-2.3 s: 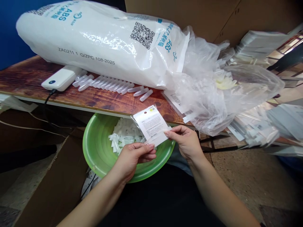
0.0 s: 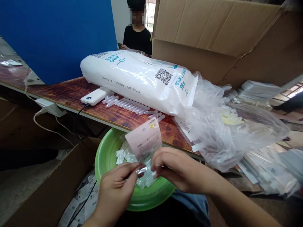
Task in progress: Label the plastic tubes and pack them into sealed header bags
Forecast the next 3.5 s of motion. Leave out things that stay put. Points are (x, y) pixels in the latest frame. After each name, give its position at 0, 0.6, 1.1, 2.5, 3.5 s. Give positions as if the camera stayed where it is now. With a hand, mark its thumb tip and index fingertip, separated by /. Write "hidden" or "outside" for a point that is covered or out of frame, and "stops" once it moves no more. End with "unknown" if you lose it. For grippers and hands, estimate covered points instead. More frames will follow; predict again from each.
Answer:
clear header bag with printed card: (144, 142) (92, 127) (122, 133) (133, 145) (171, 163)
left hand: (141, 169)/(144, 169) (108, 159)/(103, 155) (128, 164)/(127, 164) (147, 171)/(146, 171) (166, 140)/(163, 139)
right hand: (162, 174)/(159, 180) (158, 155)/(159, 156) (149, 151)/(153, 143) (148, 161)/(144, 149) (181, 160)/(173, 140)

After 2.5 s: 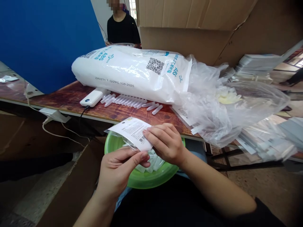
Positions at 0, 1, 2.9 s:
clear header bag with printed card: (133, 134) (166, 142) (174, 144)
left hand: (148, 153)/(147, 154) (159, 124)/(157, 124) (182, 136)/(173, 142)
right hand: (148, 146)/(143, 136) (172, 138)/(166, 123) (178, 134)/(180, 127)

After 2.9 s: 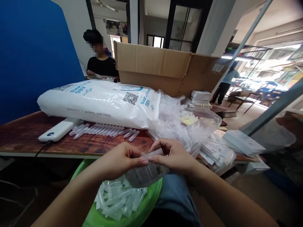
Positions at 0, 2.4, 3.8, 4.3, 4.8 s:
clear header bag with printed card: (146, 172) hidden hidden (122, 185) (149, 141)
right hand: (149, 160)/(151, 152) (165, 165)/(156, 155) unknown

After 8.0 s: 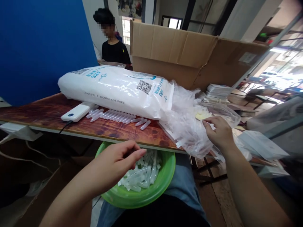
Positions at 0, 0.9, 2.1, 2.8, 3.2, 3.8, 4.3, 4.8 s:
crumpled clear plastic bag: (187, 123) (189, 122) (184, 122) (189, 122) (189, 117) stops
pair of translucent plastic tubes: hidden hidden hidden (205, 110) (177, 141) (181, 134) (191, 135) (171, 142)
left hand: (141, 152)/(136, 162) (192, 119)/(187, 116) (180, 150)/(178, 146) (167, 144)/(167, 146) (153, 144)/(156, 146) (158, 139)/(158, 140) (159, 140)/(159, 138) (157, 139)/(157, 137)
right hand: (204, 121)/(203, 121) (194, 111)/(196, 108) (189, 116)/(190, 116) (198, 113)/(198, 109) (175, 138)/(172, 136) (182, 124)/(181, 128) (189, 125)/(179, 125) (170, 145)/(170, 139)

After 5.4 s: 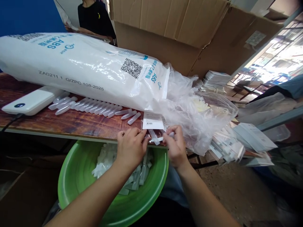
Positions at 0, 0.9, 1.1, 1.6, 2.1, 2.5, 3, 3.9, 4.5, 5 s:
clear header bag with printed card: (153, 125) (152, 124) (153, 124) (152, 124) (151, 138) (152, 125) (151, 124) (151, 124) (150, 123) (148, 122)
pair of translucent plastic tubes: (155, 136) (150, 137) (154, 137) (150, 136) (148, 136) (148, 136) (148, 136) (150, 135) hidden hidden
pair of translucent plastic tubes: (129, 115) (129, 115) (129, 115) (129, 115) (148, 121) (169, 126) (158, 137) (155, 135) hidden hidden
left hand: (148, 137)/(147, 132) (145, 142)/(148, 135) (146, 149)/(149, 137) (151, 144)/(147, 136) (149, 145)/(144, 137) (149, 147)/(145, 138) (150, 145)/(145, 137) (148, 140)/(143, 136) (148, 132)/(144, 135) unknown
right hand: (163, 133)/(167, 133) (157, 145)/(153, 130) (162, 143)/(160, 132) (158, 142)/(154, 141) (125, 119)/(129, 123) (176, 119)/(169, 117) (163, 147)/(160, 143) (155, 141)/(152, 124) (153, 134)/(152, 123) (151, 130)/(148, 120)

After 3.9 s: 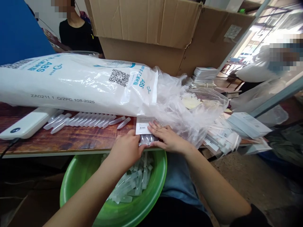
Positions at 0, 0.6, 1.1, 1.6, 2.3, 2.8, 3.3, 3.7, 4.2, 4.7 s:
clear header bag with printed card: (145, 129) (143, 128) (142, 127) (142, 127) (144, 128) (145, 132) (142, 137) (135, 162) (125, 184) (130, 190)
left hand: (143, 145)/(138, 142) (142, 137)/(140, 140) unknown
right hand: (150, 145)/(146, 128) (148, 138)/(146, 128) (145, 134)/(142, 125) (144, 134)/(142, 127) (148, 133)/(144, 128) (150, 149)/(147, 134) (157, 145)/(149, 137) (147, 128)/(145, 133) (143, 151)/(147, 149) (148, 157)/(148, 155)

